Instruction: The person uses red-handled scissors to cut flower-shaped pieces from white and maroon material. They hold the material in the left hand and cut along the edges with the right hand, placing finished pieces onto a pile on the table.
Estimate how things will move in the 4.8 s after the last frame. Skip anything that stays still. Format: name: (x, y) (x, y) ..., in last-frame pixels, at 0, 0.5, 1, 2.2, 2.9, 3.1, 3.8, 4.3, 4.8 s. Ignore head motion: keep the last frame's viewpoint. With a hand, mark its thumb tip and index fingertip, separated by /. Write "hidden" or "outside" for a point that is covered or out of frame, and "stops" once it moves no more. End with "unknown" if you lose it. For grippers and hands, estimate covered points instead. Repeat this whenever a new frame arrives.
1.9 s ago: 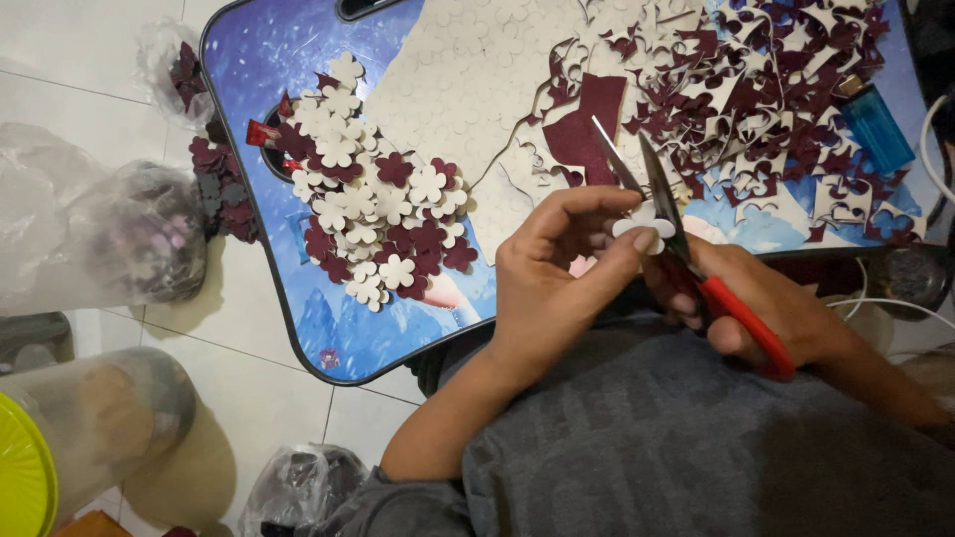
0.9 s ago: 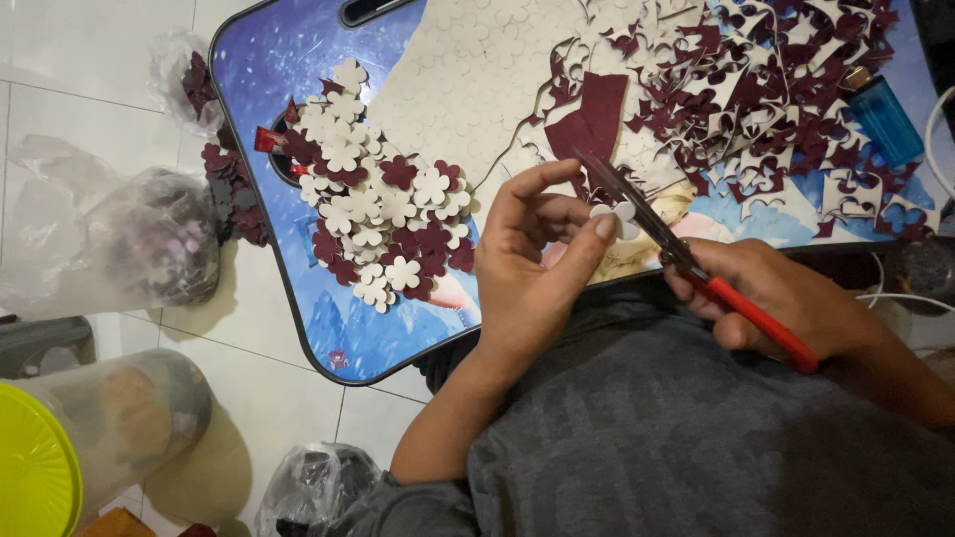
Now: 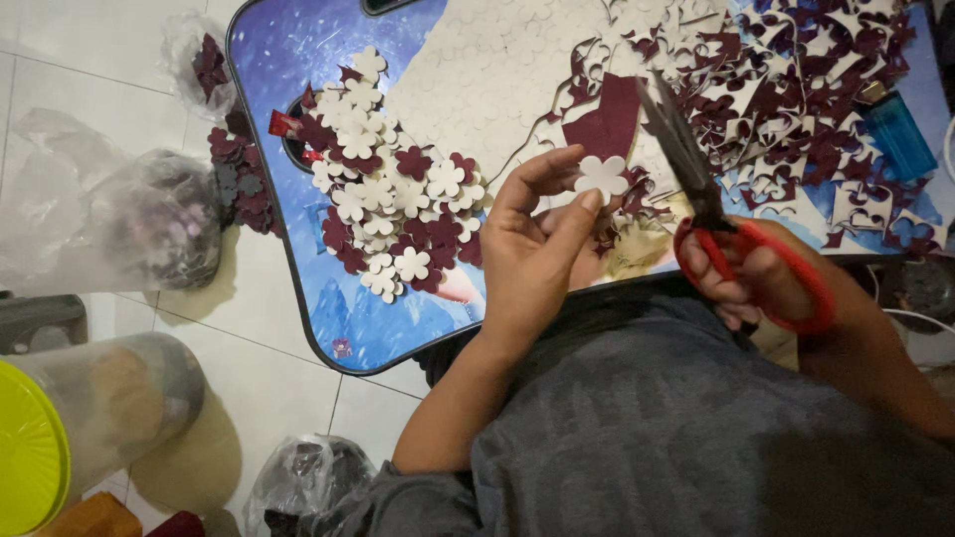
red-handled scissors: (715, 224) (718, 214) (728, 204) (712, 265) (711, 264) (710, 263) (709, 270) (707, 275) (708, 265)
white flower cutout: (601, 178) (586, 176) (467, 161) stops
white and maroon piece of material: (588, 131) (588, 131) (587, 135) (623, 111) (666, 159) (663, 160) (669, 180) (656, 190) (664, 175)
left hand: (590, 198)/(575, 153) (567, 190)/(563, 154) (595, 177)/(578, 134) (605, 164)/(555, 92) (643, 205)/(610, 139) (633, 200)/(602, 140) (643, 214)/(612, 143) (622, 216)/(578, 126) (639, 209)/(588, 127)
right hand: (762, 241)/(696, 270) (787, 220)/(701, 282) (796, 202)/(711, 263) (744, 308)/(672, 272) (747, 320)/(677, 284) (744, 324)/(689, 297) (752, 319)/(668, 288) (746, 333)/(690, 309) (731, 321)/(679, 287)

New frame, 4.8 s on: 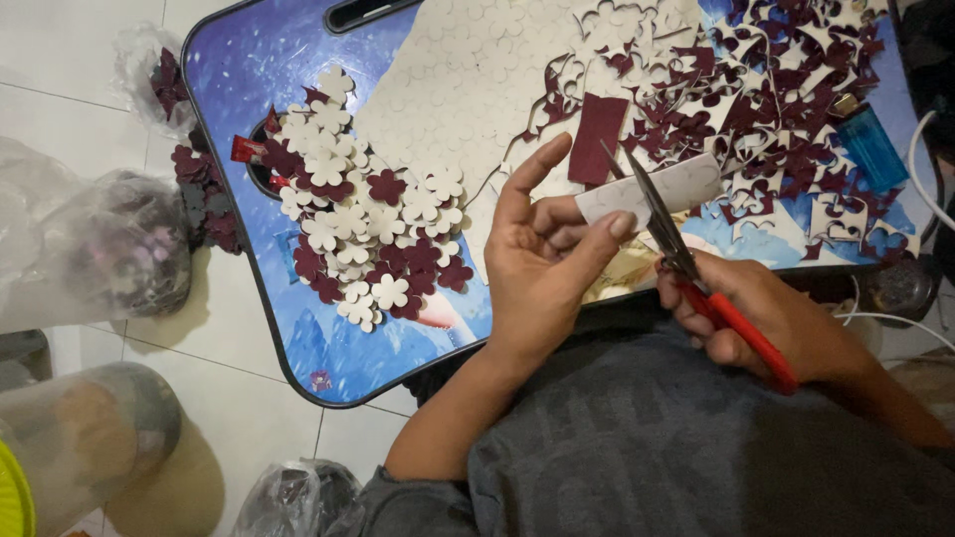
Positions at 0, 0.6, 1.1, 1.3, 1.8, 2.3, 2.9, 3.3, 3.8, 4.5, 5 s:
white and maroon piece of material: (645, 195) (650, 219) (632, 231) (627, 233) (658, 216) (656, 209) (661, 238) (649, 244) (630, 240) (621, 207) (627, 224)
left hand: (620, 225)/(566, 142) (625, 243)/(571, 139) (608, 252)/(554, 130) (599, 251)/(547, 130) (638, 244)/(604, 164) (645, 244)/(621, 178) (648, 252)/(612, 168) (634, 256)/(595, 163) (609, 255)/(572, 156) (612, 226)/(548, 142) (635, 243)/(590, 157)
right hand: (717, 339)/(663, 298) (735, 346)/(665, 311) (725, 353)/(698, 328) (721, 353)/(698, 331) (740, 340)/(643, 293) (711, 339)/(651, 294) (749, 351)/(647, 283) (749, 351)/(654, 302) (730, 349)/(654, 308) (737, 332)/(666, 299) (742, 340)/(647, 292)

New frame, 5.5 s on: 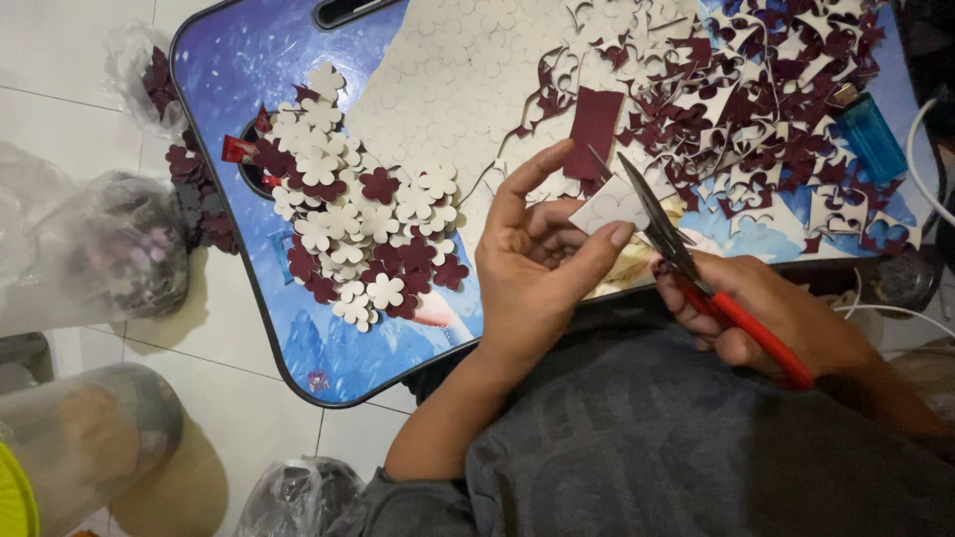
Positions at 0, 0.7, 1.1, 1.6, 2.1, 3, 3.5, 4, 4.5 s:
white and maroon piece of material: (616, 207) (609, 203) (609, 203) (634, 220) (632, 216) (619, 234) (604, 226) (555, 191) (611, 219)
left hand: (617, 237)/(565, 152) (582, 216)/(526, 137) (592, 221)/(544, 142) (638, 239)/(614, 181) (639, 236)/(618, 196) (616, 241)/(582, 172) (598, 236)/(569, 178) (555, 192)/(551, 151) (605, 241)/(568, 153)
right hand: (734, 340)/(665, 302) (716, 345)/(689, 322) (717, 340)/(665, 307) (731, 336)/(645, 303) (710, 331)/(653, 300) (727, 341)/(661, 309) (721, 346)/(669, 312) (702, 328)/(659, 292) (714, 341)/(637, 276)

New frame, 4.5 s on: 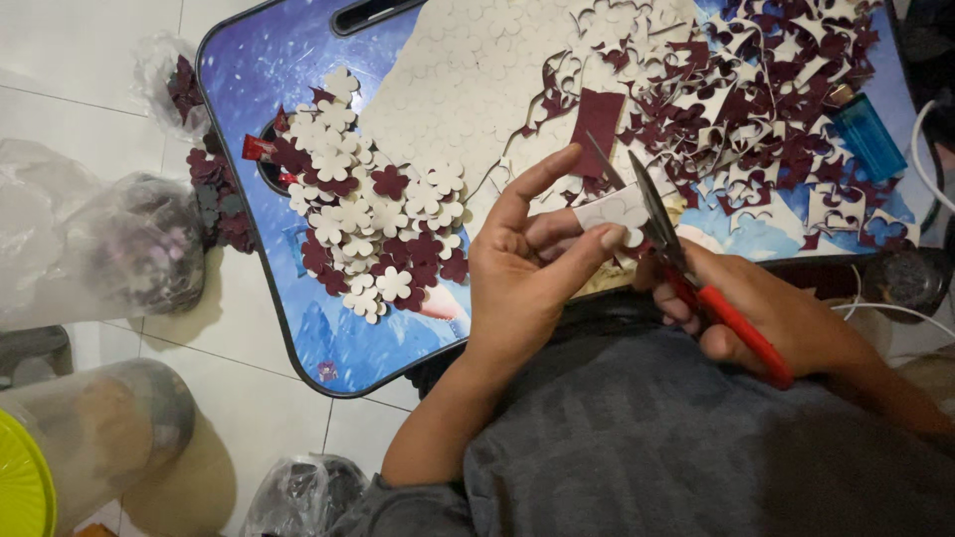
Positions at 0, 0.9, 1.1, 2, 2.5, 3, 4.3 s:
left hand: (607, 238)/(572, 153) (599, 236)/(560, 153) (588, 231)/(549, 151) (615, 238)/(575, 169) (595, 230)/(545, 153) (579, 221)/(526, 147) (626, 232)/(623, 229)
right hand: (713, 334)/(640, 276) (714, 347)/(679, 307) (712, 347)/(680, 312) (711, 341)/(641, 279) (697, 343)/(670, 310) (703, 351)/(679, 318) (711, 334)/(651, 297)

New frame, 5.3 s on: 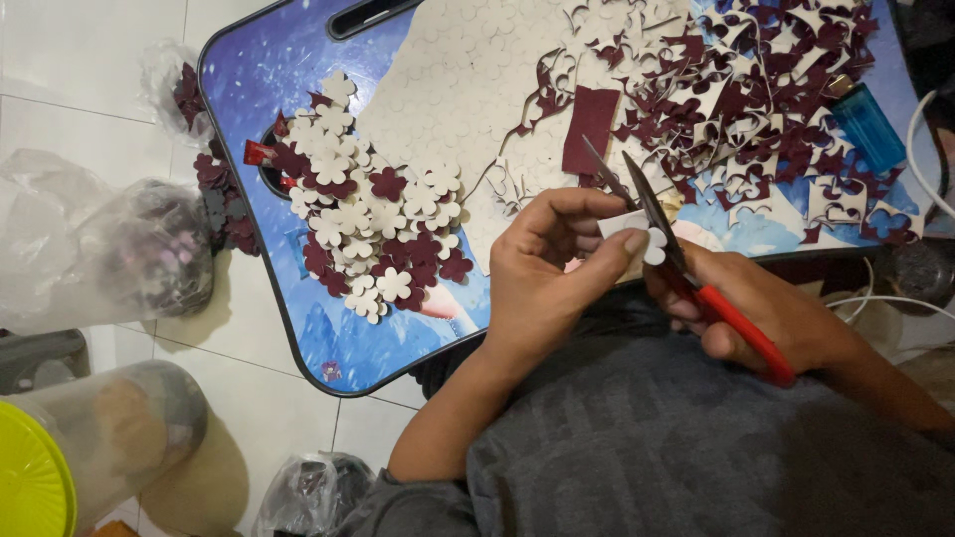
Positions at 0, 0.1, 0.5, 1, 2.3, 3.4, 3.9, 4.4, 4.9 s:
white and maroon piece of material: (631, 236) (630, 235) (620, 233) (603, 226) (607, 221) (608, 202) (609, 218) (599, 233) (632, 217)
left hand: (632, 239)/(616, 204) (629, 239)/(614, 204) (611, 236)/(593, 197) (591, 223)/(570, 185) (616, 237)/(576, 163) (606, 224)/(561, 159) (611, 239)/(569, 153) (603, 246)/(568, 151) (632, 233)/(602, 171)
right hand: (726, 337)/(634, 257) (726, 335)/(645, 288) (719, 332)/(660, 296) (719, 337)/(689, 314) (710, 340)/(659, 293) (701, 336)/(667, 296) (709, 341)/(682, 309) (706, 354)/(697, 312) (733, 331)/(634, 270)

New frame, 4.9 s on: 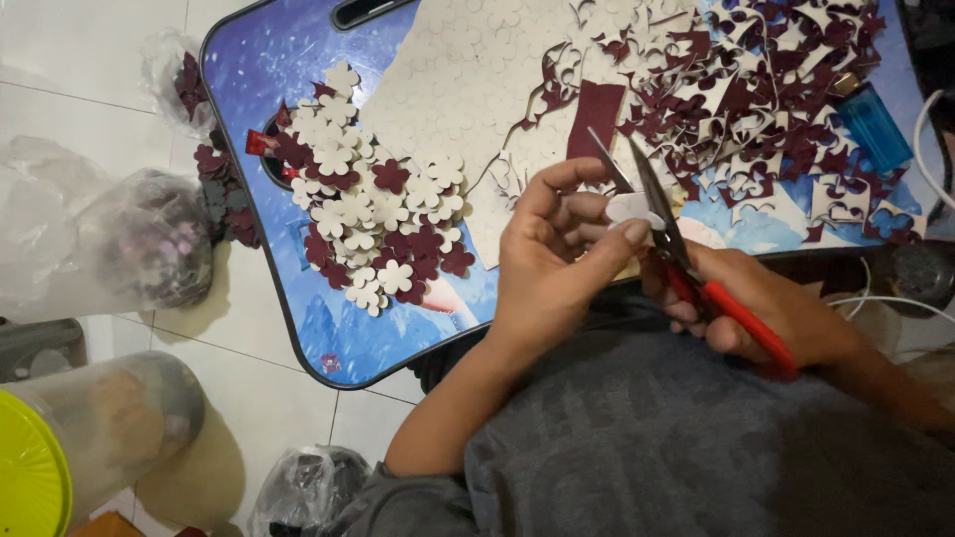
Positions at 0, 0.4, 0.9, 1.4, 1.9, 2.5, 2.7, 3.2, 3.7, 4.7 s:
white and maroon piece of material: (634, 213) (642, 203) (642, 201) (638, 196) (640, 224) (620, 219) (613, 218) (600, 210) (614, 220) (594, 198)
left hand: (634, 229)/(606, 166) (639, 222)/(626, 198) (644, 220)/(631, 209) (630, 210)/(620, 194) (637, 230)/(625, 193) (609, 230)/(596, 191) (601, 225)/(583, 181) (581, 203)/(558, 159) (622, 228)/(584, 162) (592, 215)/(542, 146)
right hand: (734, 328)/(635, 267) (727, 326)/(641, 284) (715, 324)/(645, 280) (701, 324)/(644, 273) (724, 325)/(638, 270) (720, 324)/(661, 301) (723, 328)/(669, 302) (707, 327)/(677, 306) (711, 329)/(659, 294) (702, 337)/(683, 305)

